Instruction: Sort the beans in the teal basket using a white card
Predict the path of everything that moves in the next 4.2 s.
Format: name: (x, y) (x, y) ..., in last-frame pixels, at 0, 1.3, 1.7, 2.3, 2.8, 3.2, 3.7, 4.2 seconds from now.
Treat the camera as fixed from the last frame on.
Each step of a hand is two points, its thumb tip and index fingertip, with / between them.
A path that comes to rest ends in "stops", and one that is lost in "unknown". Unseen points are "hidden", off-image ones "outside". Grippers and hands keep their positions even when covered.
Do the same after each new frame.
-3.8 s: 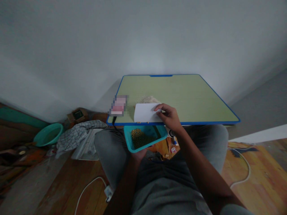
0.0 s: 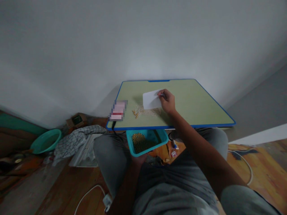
white card: (153, 100) (150, 101) (153, 100) (152, 101) (151, 103) (151, 103) (150, 102) (148, 104)
right hand: (160, 98)/(159, 96) (155, 96)/(157, 98) (160, 97)/(160, 97) (159, 99)/(158, 97) (156, 98)/(157, 98) (158, 100)/(157, 98) (155, 98)/(156, 98) (151, 98)/(154, 100)

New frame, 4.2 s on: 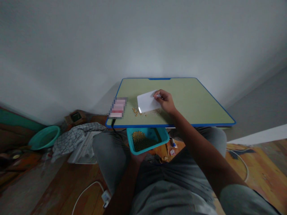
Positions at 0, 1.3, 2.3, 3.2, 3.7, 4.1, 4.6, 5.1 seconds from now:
white card: (149, 102) (152, 96) (150, 98) (152, 97) (152, 98) stops
right hand: (152, 96)/(154, 98) (160, 98)/(158, 94) (158, 98)/(157, 95) (161, 98)/(159, 94) (161, 99)/(159, 95) (161, 99)/(159, 95) (161, 99)/(159, 95) (163, 100)/(162, 95)

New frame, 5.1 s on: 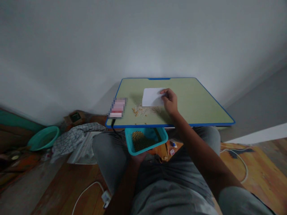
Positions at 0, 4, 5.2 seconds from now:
white card: (154, 97) (152, 112) (149, 113)
right hand: (163, 100)/(162, 95) (160, 113)/(159, 111) (158, 116)/(156, 103)

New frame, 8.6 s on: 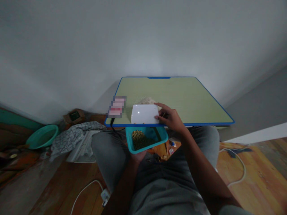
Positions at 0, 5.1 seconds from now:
white card: (145, 114) (153, 104)
right hand: (155, 117)/(153, 104) (161, 110)/(163, 98)

